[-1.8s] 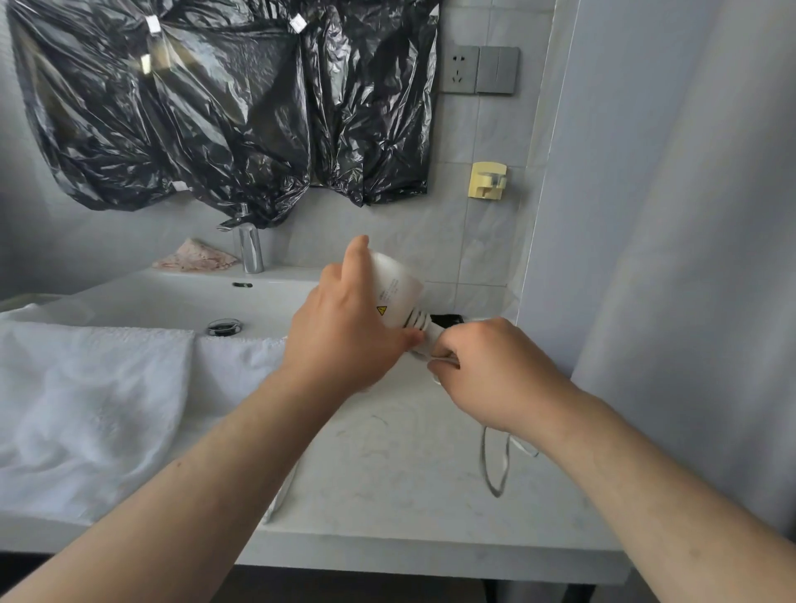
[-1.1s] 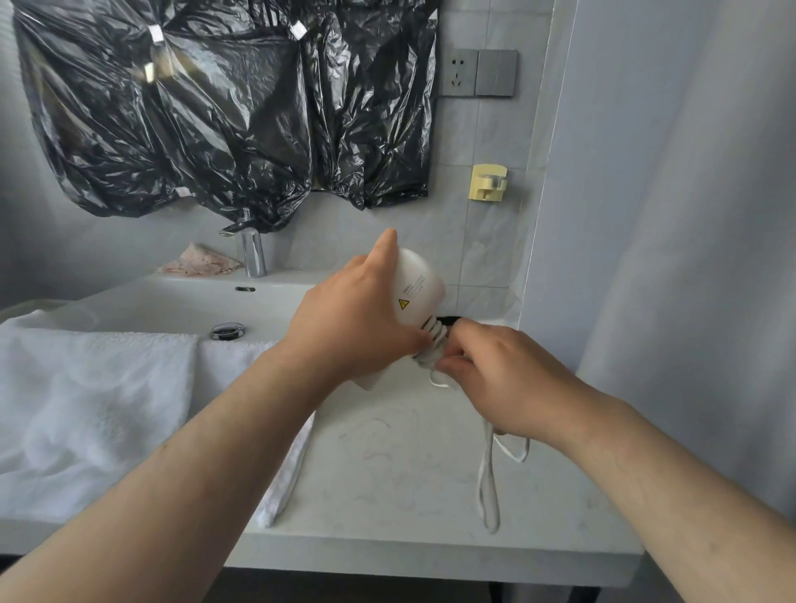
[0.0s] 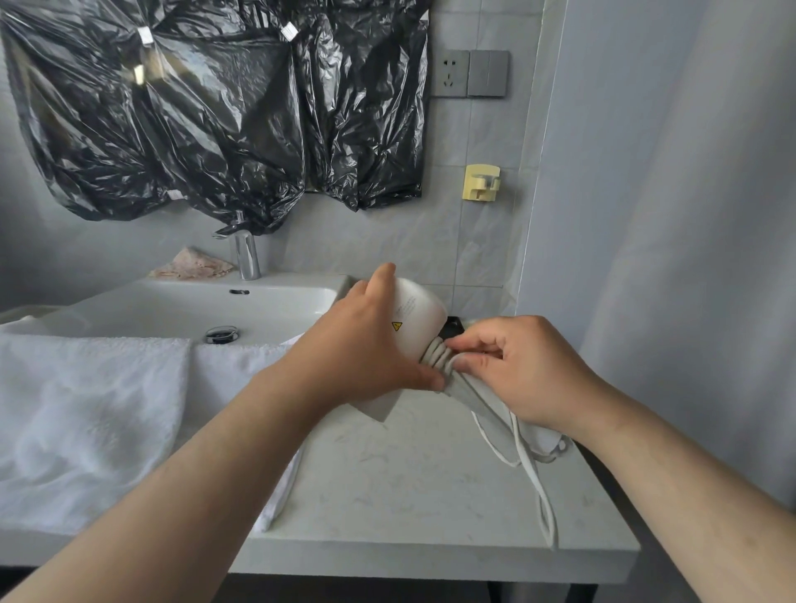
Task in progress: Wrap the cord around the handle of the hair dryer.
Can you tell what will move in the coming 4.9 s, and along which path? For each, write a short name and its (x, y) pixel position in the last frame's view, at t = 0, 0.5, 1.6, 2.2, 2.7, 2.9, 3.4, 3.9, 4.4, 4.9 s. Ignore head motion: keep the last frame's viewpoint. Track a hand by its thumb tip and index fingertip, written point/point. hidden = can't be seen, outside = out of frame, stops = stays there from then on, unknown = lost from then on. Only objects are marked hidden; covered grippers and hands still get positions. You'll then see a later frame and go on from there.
white hair dryer with cord: (429, 348) (434, 361) (436, 390) (434, 391) (432, 380) (431, 375) (435, 379) (440, 375) (445, 371) (446, 372)
left hand: (447, 385)/(394, 262) (442, 395)/(411, 272) (430, 388)/(419, 298) (431, 388)/(426, 305) (432, 372)/(414, 304) (429, 364)/(412, 297) (435, 373)/(410, 278) (442, 348)/(400, 287) (476, 394)/(403, 273) (455, 391)/(409, 298)
right hand: (448, 358)/(439, 349) (452, 364)/(439, 357) (460, 393)/(460, 379) (457, 385)/(463, 405) (446, 381)/(433, 404) (452, 375)/(440, 396) (452, 376)/(460, 386) (451, 349)/(442, 370) (462, 347)/(448, 379) (463, 343)/(448, 374)

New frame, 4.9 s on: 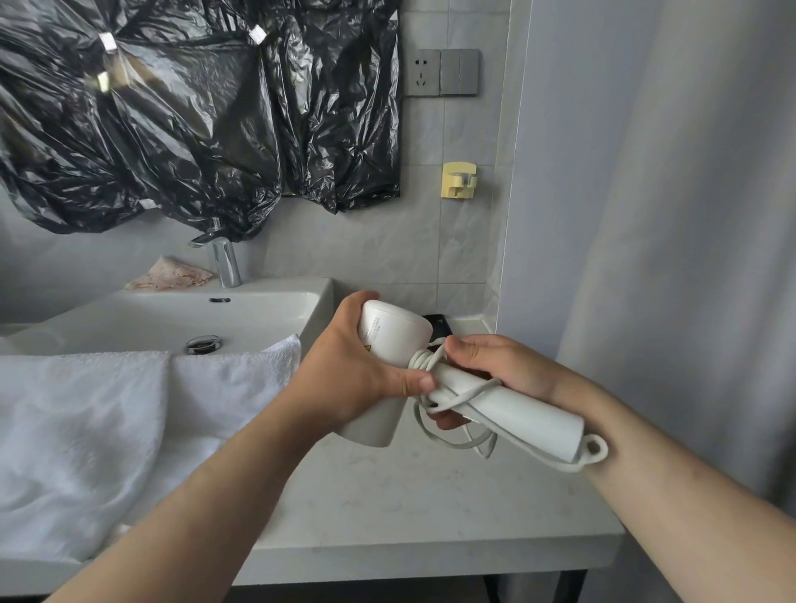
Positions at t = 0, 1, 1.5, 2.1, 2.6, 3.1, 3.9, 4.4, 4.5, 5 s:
white hair dryer with cord: (425, 370) (355, 306) (386, 285) (359, 291) (341, 286) (371, 293) (378, 322) (388, 335) (389, 334) (396, 333)
left hand: (435, 388)/(386, 299) (364, 309)/(298, 237) (385, 278)/(333, 240) (355, 284)/(305, 250) (337, 278)/(286, 257) (367, 286)/(310, 252) (390, 325)/(317, 238) (381, 320)/(338, 239) (382, 323)/(332, 238) (410, 362)/(349, 244)
right hand: (439, 340)/(428, 372) (439, 454)/(451, 444) (419, 313)/(411, 313) (452, 306)/(456, 307) (454, 355)/(442, 342) (396, 337)/(390, 319) (407, 328)/(417, 329) (404, 329)/(435, 335) (405, 328)/(435, 333) (421, 334)/(449, 336)

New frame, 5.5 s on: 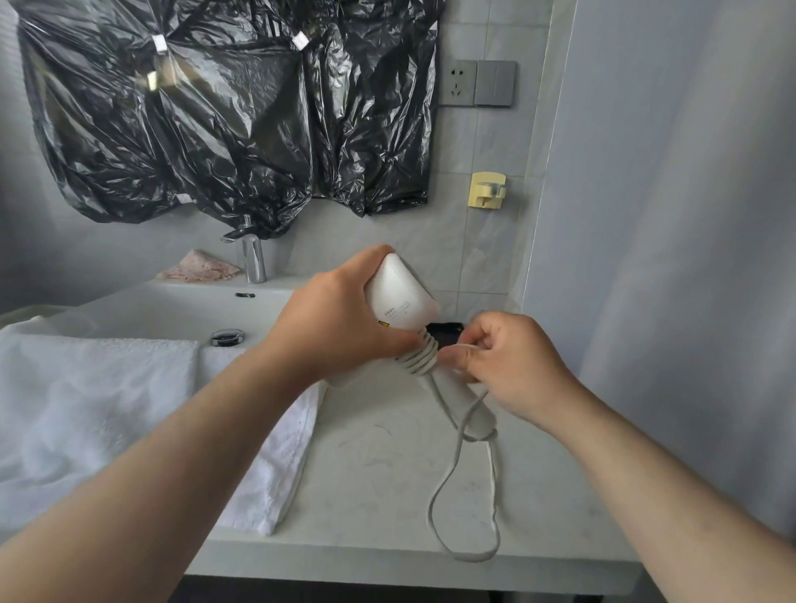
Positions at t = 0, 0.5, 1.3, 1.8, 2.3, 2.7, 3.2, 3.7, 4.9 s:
white hair dryer with cord: (415, 349) (405, 361) (412, 316) (409, 319) (403, 330) (416, 342) (420, 355) (420, 391) (437, 374)
left hand: (424, 338)/(399, 253) (409, 341)/(400, 281) (399, 291)/(379, 278) (404, 295)/(358, 279) (395, 302)/(355, 287) (411, 317)/(366, 297) (421, 331)/(374, 301) (433, 364)/(395, 319) (449, 414)/(395, 297)
right hand: (428, 349)/(457, 352) (428, 360)/(442, 364) (430, 355)/(427, 323) (437, 366)/(419, 377) (438, 359)/(426, 309) (431, 349)/(443, 327) (433, 367)/(456, 376) (439, 394)/(436, 394) (457, 367)/(481, 373)

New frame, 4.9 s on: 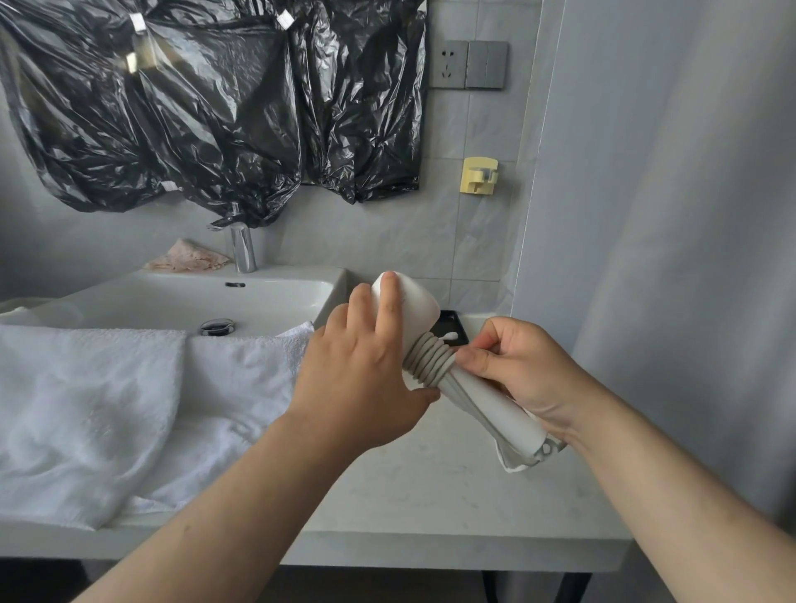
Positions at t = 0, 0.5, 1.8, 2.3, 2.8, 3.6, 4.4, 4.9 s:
white hair dryer with cord: (425, 358) (424, 364) (412, 329) (399, 314) (401, 321) (411, 336) (407, 348) (408, 331)
left hand: (438, 398)/(383, 281) (433, 354)/(382, 307) (393, 309)/(369, 301) (389, 298)/(341, 268) (396, 310)/(347, 258) (402, 316)/(366, 276) (389, 321)/(373, 294) (382, 303)/(373, 301)
right hand: (446, 351)/(469, 356) (436, 362)/(464, 359) (431, 344)/(431, 336) (414, 350)/(447, 379) (418, 343)/(439, 345) (438, 328)/(446, 331) (454, 345)/(448, 335) (445, 331)/(435, 307)

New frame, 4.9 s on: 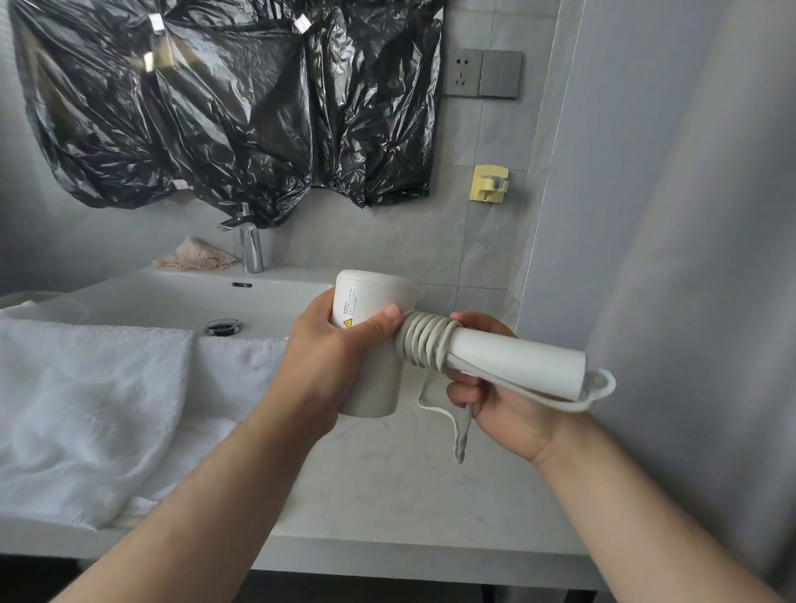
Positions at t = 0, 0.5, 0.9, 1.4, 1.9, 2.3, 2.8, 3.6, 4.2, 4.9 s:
white hair dryer with cord: (422, 339) (419, 327) (418, 332) (422, 327) (420, 326) (433, 337) (439, 338) (446, 338) (426, 315) (417, 311)
left hand: (397, 311)/(386, 308) (396, 304)/(373, 307) (401, 313)/(367, 312) (410, 310)/(360, 284) (408, 310)/(360, 279) (423, 320)/(379, 272) (433, 317)/(393, 252) (423, 311)/(410, 282) (401, 294)/(382, 292) (401, 295)/(349, 266)
right hand: (460, 341)/(450, 317) (434, 337)/(436, 301) (435, 337)/(437, 310) (441, 339)/(422, 358) (463, 371)/(482, 387) (476, 336)/(459, 333) (478, 325)/(475, 328) (527, 332)/(498, 320) (476, 346)/(495, 375) (439, 356)/(460, 391)

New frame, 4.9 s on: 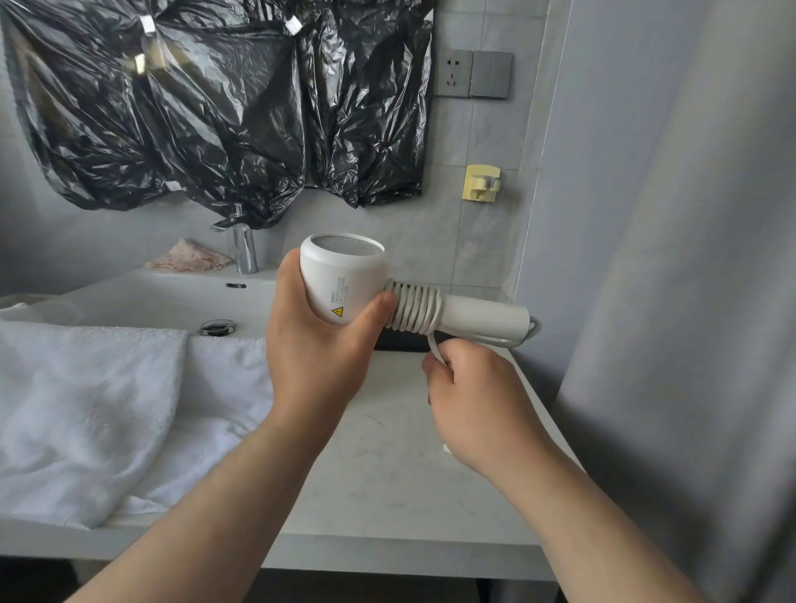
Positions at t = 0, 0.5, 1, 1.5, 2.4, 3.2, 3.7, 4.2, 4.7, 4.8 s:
white hair dryer with cord: (405, 307) (411, 308) (415, 318) (426, 338) (425, 337) (397, 353) (384, 333) (397, 347) (406, 369) (411, 367)
left hand: (389, 291)/(338, 264) (397, 295)/(343, 245) (404, 300)/(357, 244) (412, 316)/(371, 254) (398, 316)/(382, 293) (364, 344)/(362, 349) (361, 326)/(327, 319) (380, 332)/(344, 288) (383, 352)/(366, 319) (387, 349)/(370, 317)
right hand: (428, 351)/(449, 385) (442, 338)/(452, 376) (477, 349)/(462, 333) (463, 324)/(483, 313) (498, 338)/(477, 320) (433, 343)/(429, 346) (425, 388)/(417, 402) (435, 351)/(451, 369) (439, 369)/(449, 357) (454, 360)/(453, 356)

